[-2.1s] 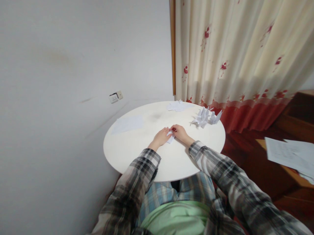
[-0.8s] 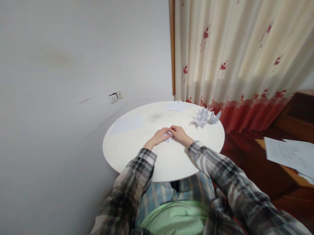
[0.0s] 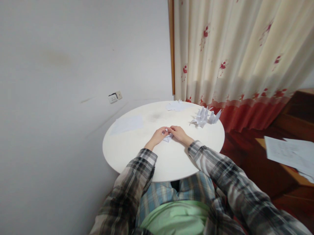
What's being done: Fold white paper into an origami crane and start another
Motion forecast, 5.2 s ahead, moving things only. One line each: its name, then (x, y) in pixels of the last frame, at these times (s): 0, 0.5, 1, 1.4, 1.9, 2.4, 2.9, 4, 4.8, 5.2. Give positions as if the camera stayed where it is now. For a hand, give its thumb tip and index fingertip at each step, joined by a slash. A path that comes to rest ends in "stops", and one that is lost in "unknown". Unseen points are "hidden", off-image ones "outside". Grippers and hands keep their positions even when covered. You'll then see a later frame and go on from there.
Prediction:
folded white origami paper: (167, 136) (166, 136) (168, 134) (167, 134) (167, 135) (167, 135) (167, 135) (167, 136) (166, 135) (168, 130)
left hand: (168, 133)/(169, 132) (166, 128)/(167, 130) (172, 133)/(171, 132) (168, 131)/(167, 130) (165, 129)/(165, 127) (166, 130)/(165, 127) (165, 130)/(167, 125) (166, 129)/(168, 128) (162, 129)/(165, 127) (162, 127)/(162, 124)
right hand: (167, 128)/(168, 133) (166, 136)/(167, 133) (171, 133)/(170, 132) (170, 133)/(171, 132) (170, 130)/(171, 133) (171, 128)/(172, 131) (173, 129)/(172, 128) (173, 130)/(172, 127) (168, 134)/(170, 127) (172, 132)/(173, 126)

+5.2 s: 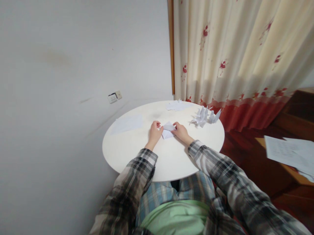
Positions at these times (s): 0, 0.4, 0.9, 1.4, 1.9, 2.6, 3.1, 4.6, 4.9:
left hand: (162, 127)/(161, 124) (169, 132)/(170, 132) (168, 133)/(172, 131) (170, 133)/(173, 131) (172, 135)/(173, 131) (173, 133)/(170, 128) (171, 131)/(170, 127) (171, 132)/(166, 123) (172, 132)/(166, 123)

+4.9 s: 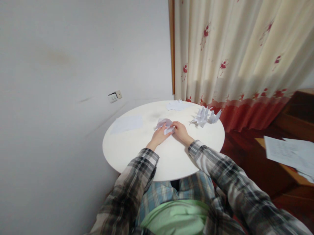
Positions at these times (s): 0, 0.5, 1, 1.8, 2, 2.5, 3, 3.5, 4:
left hand: (172, 132)/(166, 123) (169, 131)/(167, 124) (164, 133)/(169, 127) (171, 134)/(173, 130) (171, 133)/(173, 130) (171, 133)/(173, 130) (172, 134)/(173, 131) (171, 133)/(170, 135) (172, 134)/(170, 136)

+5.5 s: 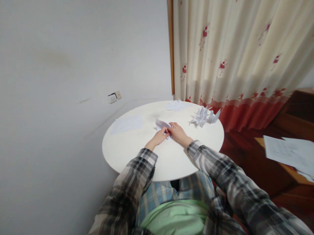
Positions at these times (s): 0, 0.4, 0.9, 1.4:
right hand: (171, 132)/(168, 131) (171, 132)/(168, 131) (171, 131)/(169, 125) (171, 131)/(168, 122)

